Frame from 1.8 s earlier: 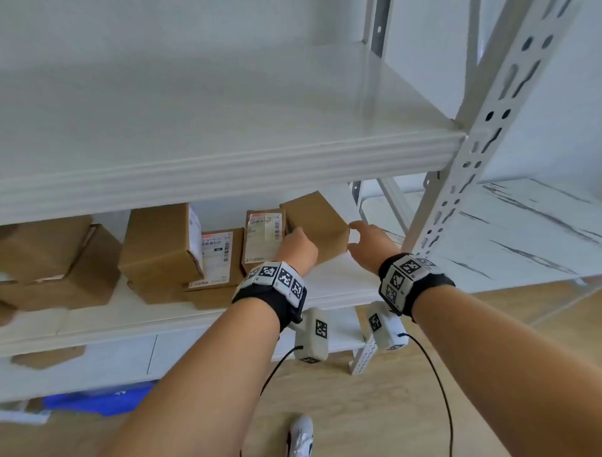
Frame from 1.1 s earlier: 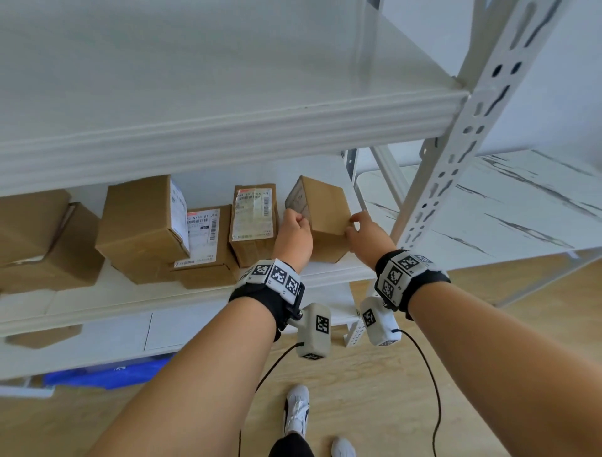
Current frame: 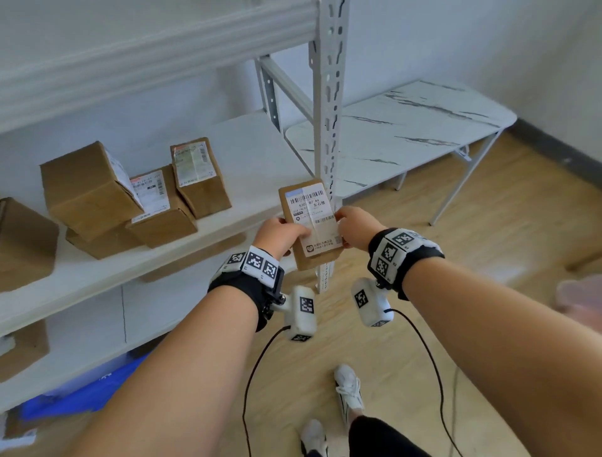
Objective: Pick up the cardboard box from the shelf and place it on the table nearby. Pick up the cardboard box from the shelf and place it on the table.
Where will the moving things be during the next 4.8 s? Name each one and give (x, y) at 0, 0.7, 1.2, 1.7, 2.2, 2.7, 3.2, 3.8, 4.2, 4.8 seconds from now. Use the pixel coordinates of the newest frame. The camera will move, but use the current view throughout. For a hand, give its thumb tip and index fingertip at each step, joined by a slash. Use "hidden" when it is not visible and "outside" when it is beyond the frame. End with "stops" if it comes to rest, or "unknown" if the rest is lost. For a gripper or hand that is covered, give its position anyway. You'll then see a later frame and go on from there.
small cardboard box with blue-marked white label: (311, 223) (425, 175) (418, 134) (397, 110) (362, 102) (354, 102) stops
left hand: (308, 230)/(304, 226) (440, 173)/(433, 172) (430, 127)/(430, 122) (407, 96)/(403, 96) (376, 86)/(371, 86) (369, 90)/(361, 88) (376, 123)/(366, 127) (355, 193)/(352, 197) (280, 220)/(276, 217) (187, 187)/(172, 180)
right hand: (344, 225)/(333, 225) (467, 176)/(452, 178) (454, 128)/(441, 133) (427, 96)/(416, 101) (390, 87)/(377, 90) (379, 88)/(372, 85) (390, 97)/(379, 94) (377, 165)/(365, 166) (308, 184)/(294, 181) (222, 168)/(217, 163)

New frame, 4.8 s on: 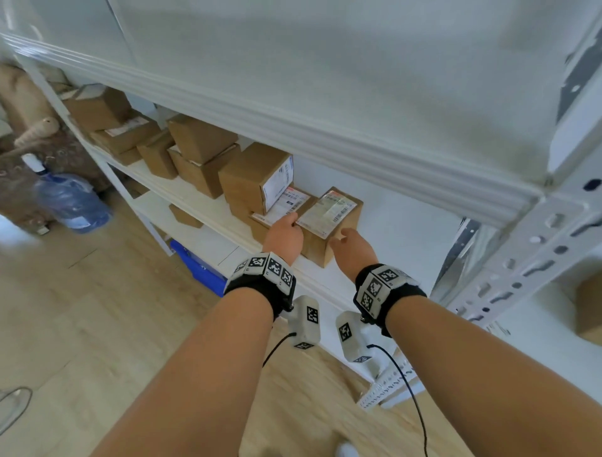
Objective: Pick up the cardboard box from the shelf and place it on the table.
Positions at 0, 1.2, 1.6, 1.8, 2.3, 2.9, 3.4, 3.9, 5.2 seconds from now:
small cardboard box with yellowish taped label: (327, 223) (320, 304) (366, 415) outside outside outside outside outside outside
left hand: (291, 227)/(296, 212) (306, 307)/(305, 305) (357, 423)/(349, 417) outside outside outside outside outside (452, 416)/(439, 385)
right hand: (335, 237)/(343, 228) (334, 310)/(327, 316) (388, 418)/(382, 426) outside outside outside outside outside (553, 423)/(543, 396)

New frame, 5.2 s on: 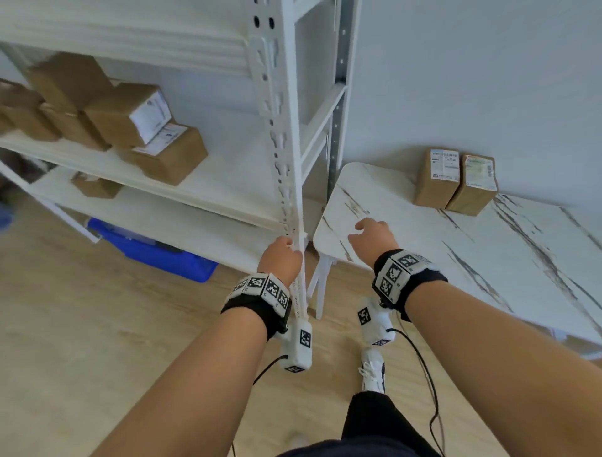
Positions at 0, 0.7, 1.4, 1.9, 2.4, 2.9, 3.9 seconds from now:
tall cardboard box with white label: (129, 114) (129, 114) (129, 114) (129, 111) (178, 134) (218, 217) (386, 256)
left hand: (295, 251)/(291, 239) (150, 197)/(148, 189) (78, 104)/(74, 107) (88, 106)/(91, 109) (128, 139)/(145, 129) (185, 237)/(181, 235) (370, 244)/(366, 262)
right hand: (355, 235)/(357, 226) (189, 178)/(195, 171) (146, 118)/(149, 122) (141, 117)/(149, 128) (159, 119)/(181, 145) (184, 211)/(204, 218) (389, 261)/(406, 265)

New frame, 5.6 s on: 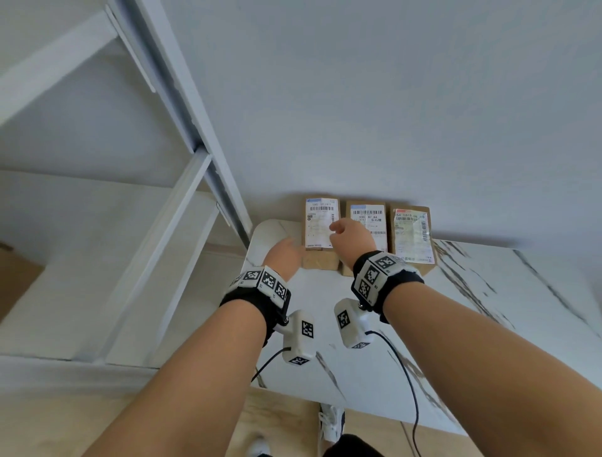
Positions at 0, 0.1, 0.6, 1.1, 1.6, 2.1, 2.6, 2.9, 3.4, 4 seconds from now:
wide cardboard box with red-marked label: (17, 281) (17, 281) (17, 281) (17, 281) (17, 281) (17, 281) (7, 282) (13, 309) (48, 378) outside
left hand: (297, 247)/(292, 242) (293, 256)/(287, 246) (258, 334)/(262, 340) outside outside outside outside outside outside outside
right hand: (339, 237)/(331, 225) (334, 242)/(327, 231) (307, 302)/(299, 296) outside/(152, 456) outside outside outside outside outside/(1, 425) outside

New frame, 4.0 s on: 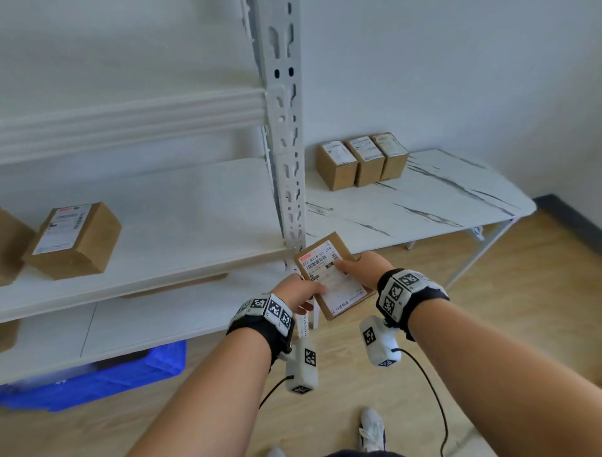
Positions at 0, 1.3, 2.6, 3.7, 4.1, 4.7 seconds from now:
wide cardboard box with red-marked label: (333, 275) (351, 196) stops
left hand: (325, 289)/(320, 288) (351, 199)/(348, 193) (326, 254)/(332, 250) (48, 343)/(51, 336) (26, 257)/(21, 257) (66, 248)/(60, 250)
right hand: (334, 262)/(350, 276) (372, 193)/(369, 191) (363, 240)/(360, 232) (103, 307)/(117, 291) (78, 245)/(105, 236) (92, 237)/(105, 239)

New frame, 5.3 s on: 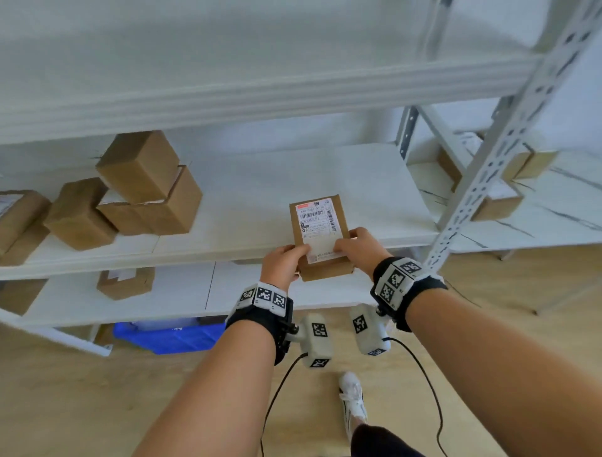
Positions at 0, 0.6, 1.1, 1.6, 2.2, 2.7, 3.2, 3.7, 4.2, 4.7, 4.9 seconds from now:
wide cardboard box with red-marked label: (322, 236) (477, 271) (579, 255) (564, 222) (522, 195) (516, 194) (516, 194) (516, 194) hidden hidden hidden
left hand: (309, 248)/(310, 249) (479, 278)/(474, 281) (593, 253)/(588, 258) (572, 211)/(575, 214) (544, 191)/(553, 188) (542, 198)/(551, 197) (506, 232)/(491, 236) (402, 311)/(404, 319) (271, 306)/(253, 308) (147, 242)/(152, 245) (118, 218)/(125, 219)
right hand: (336, 247)/(343, 239) (513, 291)/(517, 280) outside outside (575, 190)/(566, 186) (579, 178)/(565, 181) (533, 211)/(540, 214) (425, 277)/(423, 276) (292, 270)/(285, 257) (173, 204)/(180, 197) (157, 182)/(167, 177)

